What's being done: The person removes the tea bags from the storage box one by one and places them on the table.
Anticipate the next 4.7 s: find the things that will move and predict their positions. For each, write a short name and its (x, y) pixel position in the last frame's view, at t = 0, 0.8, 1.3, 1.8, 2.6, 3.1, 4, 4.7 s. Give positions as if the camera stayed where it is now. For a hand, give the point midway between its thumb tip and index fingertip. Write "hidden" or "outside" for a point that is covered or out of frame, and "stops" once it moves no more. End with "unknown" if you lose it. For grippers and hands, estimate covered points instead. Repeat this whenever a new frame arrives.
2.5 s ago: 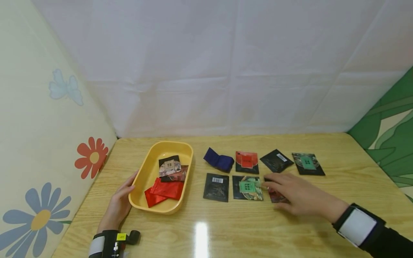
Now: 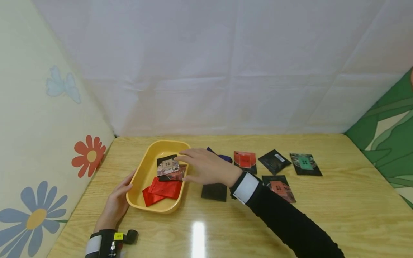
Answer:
black and beige tea bag: (168, 165) (168, 165) (167, 167) (160, 165) (162, 170) (162, 171) hidden hidden
left hand: (143, 176) (143, 175) (143, 175) (144, 175) (145, 175) (146, 176) (152, 182) (152, 182)
right hand: (187, 170) (170, 160) (166, 158) (172, 174) (177, 173) (177, 172) (173, 166) (173, 167)

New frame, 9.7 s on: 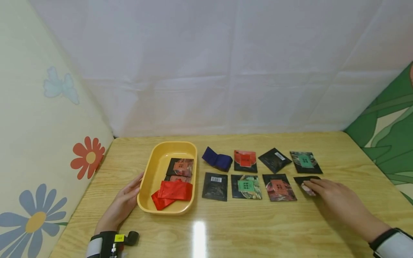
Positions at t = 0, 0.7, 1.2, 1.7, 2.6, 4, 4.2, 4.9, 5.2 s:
right hand: (322, 190) (312, 196) (312, 197) (295, 190) (253, 185) (196, 182) (188, 187) (176, 194) (175, 192)

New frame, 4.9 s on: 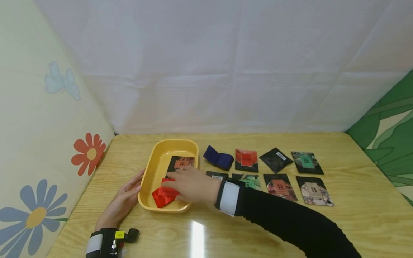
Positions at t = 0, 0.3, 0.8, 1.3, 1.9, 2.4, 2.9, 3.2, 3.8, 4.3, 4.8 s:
red foil tea packet: (169, 188) (168, 190) (169, 190) (168, 188) (166, 182) (171, 176) (184, 182) (194, 185) (208, 193) (213, 205) (214, 216)
right hand: (177, 192) (176, 191) (179, 190) (180, 190) (177, 186) (180, 182) (193, 187) (201, 191) (216, 197) (219, 209) (220, 221)

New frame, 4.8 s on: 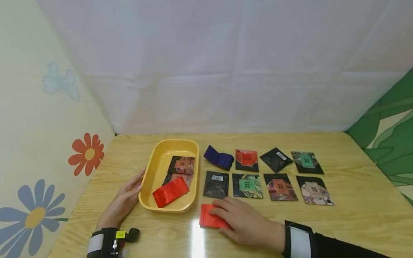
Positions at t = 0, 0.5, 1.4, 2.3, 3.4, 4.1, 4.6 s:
red foil tea packet: (170, 192) (170, 192) (170, 192) (170, 192) (161, 196) stops
right hand: (221, 221) (219, 224) (219, 225) (197, 210) (171, 200) stops

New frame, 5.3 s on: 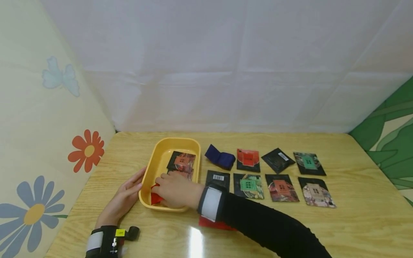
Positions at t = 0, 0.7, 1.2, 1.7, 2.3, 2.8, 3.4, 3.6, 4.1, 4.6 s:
red foil tea packet: (157, 196) (156, 196) (173, 209) (196, 220) (221, 222) (233, 220) (245, 217) stops
right hand: (164, 198) (161, 199) (176, 214) (200, 225) (224, 227) (236, 226) (249, 223) stops

